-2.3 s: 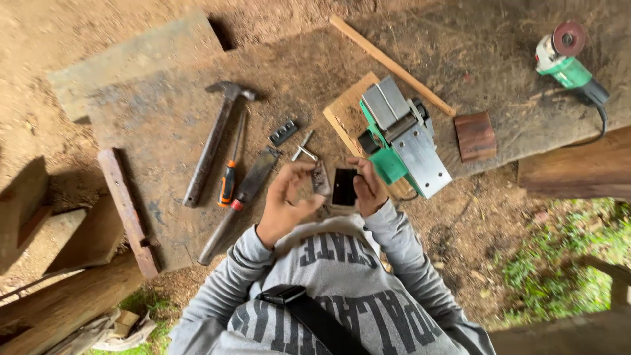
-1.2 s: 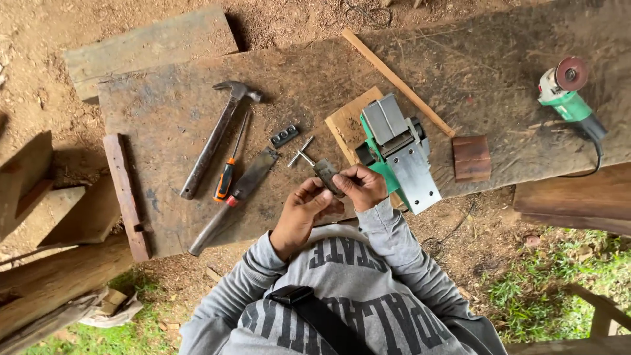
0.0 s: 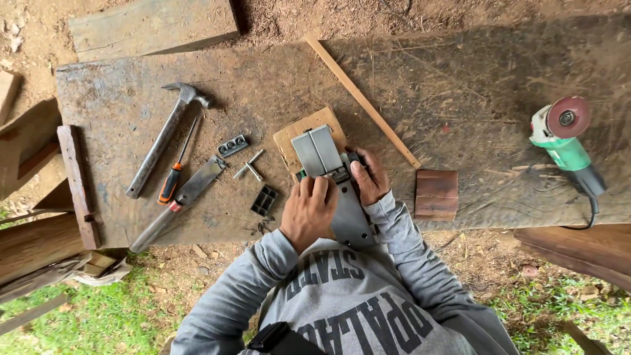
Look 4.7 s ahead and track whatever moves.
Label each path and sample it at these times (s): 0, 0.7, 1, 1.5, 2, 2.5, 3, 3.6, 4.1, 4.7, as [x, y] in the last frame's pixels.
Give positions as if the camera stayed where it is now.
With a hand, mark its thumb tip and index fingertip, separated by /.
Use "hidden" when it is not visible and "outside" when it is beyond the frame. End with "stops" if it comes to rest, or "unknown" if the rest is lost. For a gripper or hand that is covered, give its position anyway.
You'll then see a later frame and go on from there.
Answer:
dark metal clamp plate with three holes: [233, 146] [233, 146] [233, 146] [233, 146] [233, 146] [224, 141] [228, 140] [312, 185] [326, 180] [328, 180]
left hand: [327, 199]/[329, 180] [324, 196]/[328, 172] [322, 195]/[329, 174] [323, 194]/[328, 174] [284, 173]/[287, 165] [214, 151]/[209, 140] [218, 147]/[216, 144] [296, 193]/[293, 190] [314, 189]/[310, 186] [324, 191]/[318, 178]
right hand: [356, 162]/[350, 147] [356, 159]/[351, 145] [357, 159]/[353, 145] [357, 161]/[351, 145] [356, 162]/[351, 147] [354, 162]/[349, 147] [356, 163]/[353, 151] [352, 168]/[349, 152] [352, 168]/[346, 152] [342, 181]/[338, 169]

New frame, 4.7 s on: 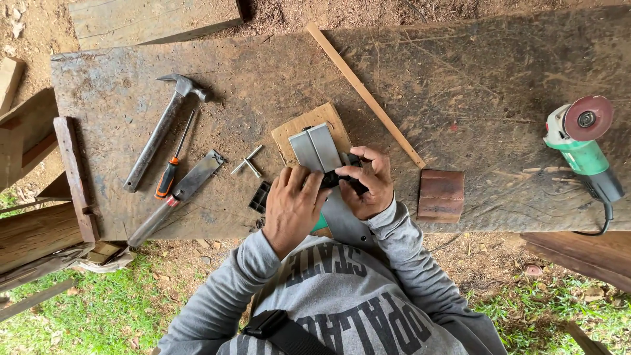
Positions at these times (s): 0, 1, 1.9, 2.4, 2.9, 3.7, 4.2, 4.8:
dark metal clamp plate with three holes: [331, 179] [342, 173] [353, 168] hidden hidden [346, 172] [339, 176] [337, 176]
left hand: [326, 191]/[319, 178] [341, 181]/[332, 167] [347, 179]/[349, 164] [339, 175]/[349, 164] [343, 172]/[342, 165] [337, 177]/[326, 168] [328, 180]/[334, 167] [325, 185]/[334, 170]
right hand: [345, 181]/[341, 169] [352, 172]/[355, 154] [358, 162]/[356, 147] [356, 162]/[355, 148] [356, 161]/[356, 146] [359, 160]/[358, 144] [340, 171]/[342, 162] [340, 174]/[342, 165]

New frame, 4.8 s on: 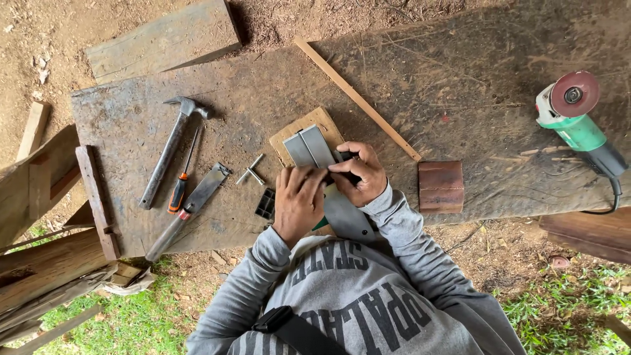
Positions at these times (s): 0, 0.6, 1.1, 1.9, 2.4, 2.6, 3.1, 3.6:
metal T-handle socket wrench: [251, 171] [251, 171] [251, 171] [251, 171] [251, 171] [251, 171] [254, 165] [272, 181]
left hand: [319, 187]/[326, 172] [320, 184]/[323, 171] [318, 191]/[323, 171] [316, 187]/[307, 181] [313, 192]/[311, 174] [310, 195]/[315, 179] [259, 172]/[244, 161] [261, 172]/[255, 170]
right hand: [335, 176]/[335, 167] [336, 175]/[336, 166] [337, 174]/[338, 167] [337, 176]/[337, 166] [333, 174]/[341, 165] [336, 173]/[339, 165] [337, 173]/[345, 165] [340, 179]/[342, 156]

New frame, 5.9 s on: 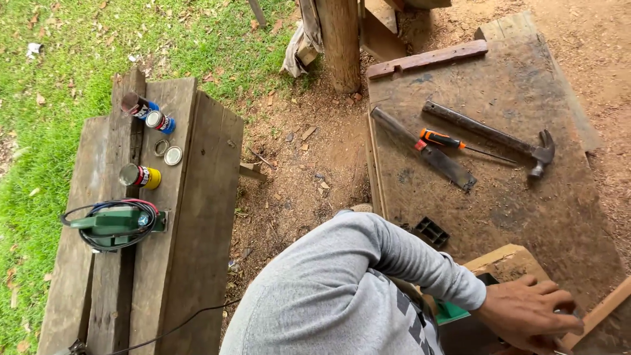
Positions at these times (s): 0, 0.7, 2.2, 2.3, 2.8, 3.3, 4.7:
metal T-handle socket wrench: [560, 343] [554, 347] outside [544, 314] [559, 334] outside [596, 350]
left hand: outside/[580, 331] [550, 347]/[566, 311] [514, 340]/[544, 349] [504, 335]/[529, 347] [502, 328]/[526, 315] [503, 328]/[525, 325] [549, 330]/[542, 320]

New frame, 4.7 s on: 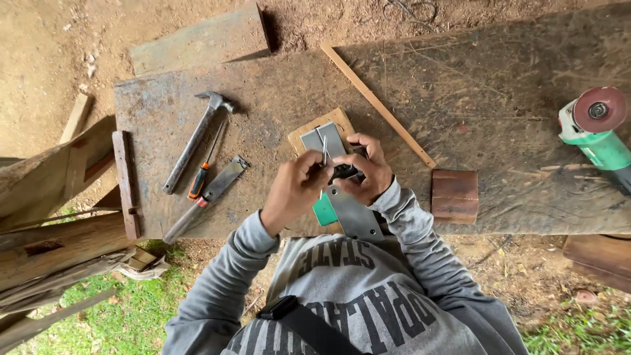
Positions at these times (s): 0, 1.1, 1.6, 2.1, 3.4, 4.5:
metal T-handle socket wrench: [324, 155] [346, 173] [338, 165] [338, 162] [330, 176] [344, 159]
left hand: [329, 166]/[324, 168] [328, 186]/[332, 166] [324, 195]/[335, 189] [321, 193]/[334, 184] [329, 193]/[335, 175] [326, 182]/[339, 180]
right hand: [338, 180]/[340, 156] [335, 179]/[335, 166] [332, 181]/[332, 168] [334, 178]/[326, 171] [330, 181]/[332, 169] [335, 180]/[334, 167]

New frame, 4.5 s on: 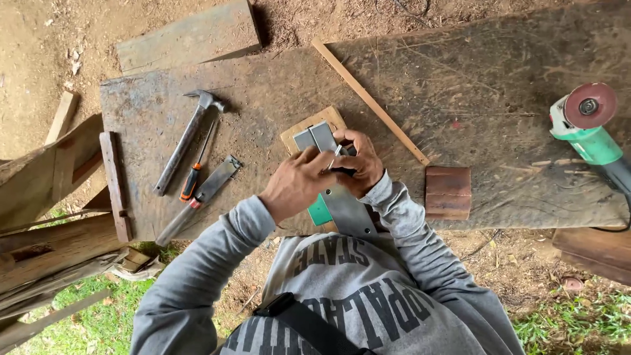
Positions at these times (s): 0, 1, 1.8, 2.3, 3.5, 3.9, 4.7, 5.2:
metal T-handle socket wrench: [335, 156] [343, 176] [326, 163] [339, 184] [322, 163] [326, 178] [330, 166] [330, 179]
left hand: [319, 180]/[331, 177] [315, 179]/[333, 165] [328, 174]/[317, 161] [321, 178]/[329, 168] [316, 177]/[312, 171] [317, 180]/[322, 169] [319, 186]/[314, 170] [314, 191]/[329, 183]

